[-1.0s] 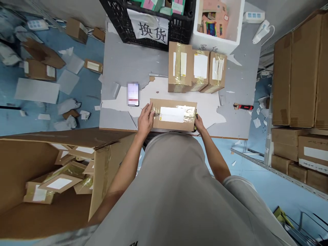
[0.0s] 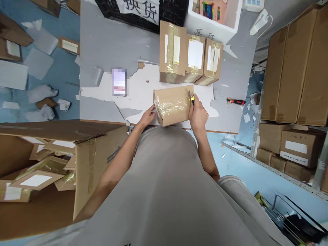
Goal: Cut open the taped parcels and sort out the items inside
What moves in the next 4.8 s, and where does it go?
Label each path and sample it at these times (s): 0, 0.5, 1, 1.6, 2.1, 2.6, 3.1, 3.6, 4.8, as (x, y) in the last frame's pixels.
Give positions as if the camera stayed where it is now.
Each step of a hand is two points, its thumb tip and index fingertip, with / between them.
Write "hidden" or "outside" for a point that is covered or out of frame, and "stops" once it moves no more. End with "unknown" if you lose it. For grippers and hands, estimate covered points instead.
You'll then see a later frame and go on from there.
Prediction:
taped cardboard parcel with white label: (173, 105) (169, 107) (168, 106) (166, 104) (167, 106) (171, 107) (170, 107) (164, 105) (163, 103)
yellow and black utility knife: (192, 98) (188, 103) (157, 109) (158, 117) (158, 122) (156, 121) (192, 111) (185, 113) (185, 108)
right hand: (193, 103)/(193, 94) (181, 107)/(184, 97) (154, 111)/(156, 104) (156, 122)/(162, 113) (158, 129)/(163, 121) (162, 130)/(162, 126) (186, 118)/(190, 110) (183, 114)/(185, 107) (183, 108)/(185, 102)

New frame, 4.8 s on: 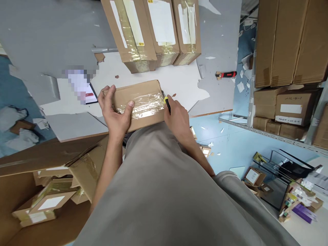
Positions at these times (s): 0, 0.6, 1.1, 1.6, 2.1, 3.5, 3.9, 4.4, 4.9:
taped cardboard parcel with white label: (139, 105) (141, 104) (134, 107) (123, 108) (160, 101) (157, 102) (158, 103) (144, 105) (159, 99)
yellow and black utility knife: (167, 103) (168, 107) (178, 111) (165, 107) (188, 95) (178, 101) (193, 98) (181, 107) (188, 96)
left hand: (134, 102)/(116, 85) (134, 102)/(116, 85) (123, 105)/(102, 87) (96, 109)/(81, 107) (136, 103)/(135, 100) (137, 110)/(133, 101) (137, 109)/(134, 101) (115, 111)/(111, 104) (138, 108)/(133, 104)
right hand: (165, 105)/(166, 95) (172, 114)/(171, 108) (177, 112)/(175, 113) (161, 94)/(161, 100) (187, 96)/(186, 98) (163, 102)/(166, 104) (192, 99)/(189, 100) (179, 101)/(179, 102) (184, 97)/(182, 92)

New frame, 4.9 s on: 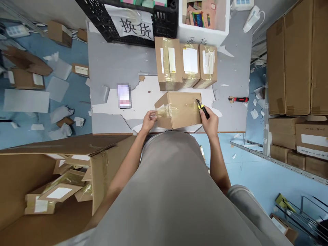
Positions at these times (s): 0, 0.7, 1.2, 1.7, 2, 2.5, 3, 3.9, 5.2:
taped cardboard parcel with white label: (178, 110) (178, 113) (179, 112) (178, 113) (179, 113) (179, 113) (179, 113) (166, 115) (166, 115)
yellow and black utility knife: (203, 109) (189, 110) (128, 132) (126, 130) (125, 129) (134, 134) (155, 134) (203, 109) (200, 121)
left hand: (159, 117)/(156, 113) (162, 106)/(160, 102) (162, 106)/(160, 103) (161, 106)/(160, 102) (162, 106)/(160, 103) (161, 108)/(160, 104) (161, 105)/(159, 103) (163, 108)/(151, 97) (163, 111)/(151, 101)
right hand: (200, 109)/(198, 106) (196, 112)/(195, 103) (168, 125)/(167, 114) (168, 126)/(168, 115) (167, 127)/(167, 116) (166, 132)/(166, 121) (168, 137)/(167, 128) (192, 120)/(194, 110) (193, 135)/(193, 123)

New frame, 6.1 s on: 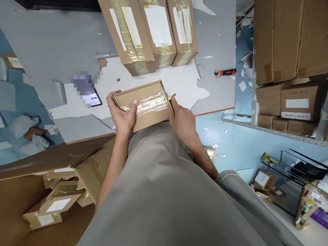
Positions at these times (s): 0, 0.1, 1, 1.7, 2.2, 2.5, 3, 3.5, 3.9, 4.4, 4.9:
taped cardboard parcel with white label: (142, 106) (142, 106) (146, 109) (133, 110) (125, 114) (151, 104) (152, 101) (155, 106) (153, 107) (152, 108) (143, 127)
yellow and black utility knife: (170, 103) (170, 102) (173, 108) (191, 95) (184, 100) stops
white foam wrapping sheet: hidden hidden hidden hidden hidden hidden (161, 94) (164, 102) (157, 101) (157, 103) (162, 76)
left hand: (137, 101)/(119, 92) (137, 101)/(119, 92) (140, 105)/(122, 94) (124, 106)/(101, 91) (95, 113)/(92, 114) (122, 101)/(124, 101) (130, 109)/(136, 114) (145, 123)/(142, 116) (146, 121)/(138, 101) (149, 116)/(122, 91) (70, 81)/(101, 66)
right hand: (172, 110)/(173, 96) (172, 110)/(173, 95) (177, 116)/(175, 106) (190, 99)/(195, 92) (161, 98)/(155, 104) (178, 91)/(175, 102) (177, 86)/(174, 81) (175, 94)/(174, 87) (165, 100)/(165, 85) (168, 113)/(163, 111) (198, 81)/(195, 80)

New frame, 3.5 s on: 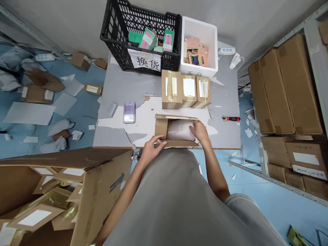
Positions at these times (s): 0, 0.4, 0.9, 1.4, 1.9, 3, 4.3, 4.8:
taped cardboard parcel with white label: (176, 131) (175, 131) (175, 131) (173, 139) stops
notebook with fruit cover: hidden hidden hidden (187, 107) (165, 114) (167, 112) (152, 110) (161, 107)
white foam wrapping sheet: (181, 130) (177, 128) (181, 128) (193, 113) (183, 117) hidden (174, 135) (174, 132)
left hand: (166, 142)/(164, 136) (165, 142)/(164, 125) (169, 138)/(157, 117) (152, 108)/(159, 103) (151, 109)/(148, 111) (151, 113)/(151, 115) (138, 108)/(138, 114) (146, 109)/(147, 109)
right hand: (191, 126)/(191, 121) (183, 129)/(185, 119) (186, 137)/(182, 134) (213, 118)/(211, 117) (195, 117)/(213, 98) unknown

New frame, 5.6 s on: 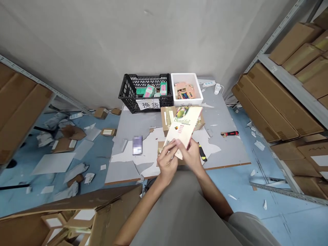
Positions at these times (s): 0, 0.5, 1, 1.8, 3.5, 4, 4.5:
taped cardboard parcel with white label: (163, 152) (163, 152) (163, 152) (163, 152) hidden outside hidden
notebook with fruit cover: (182, 131) (182, 133) (173, 136) (175, 147) hidden hidden hidden
white foam wrapping sheet: (175, 153) (175, 153) (175, 153) (175, 153) hidden outside hidden
left hand: (178, 150)/(180, 144) (160, 144)/(167, 135) (176, 145)/(173, 138) (169, 146)/(166, 139) unknown
right hand: (175, 140)/(175, 136) (191, 138)/(184, 134) (178, 144)/(179, 135) (187, 150)/(183, 149) unknown

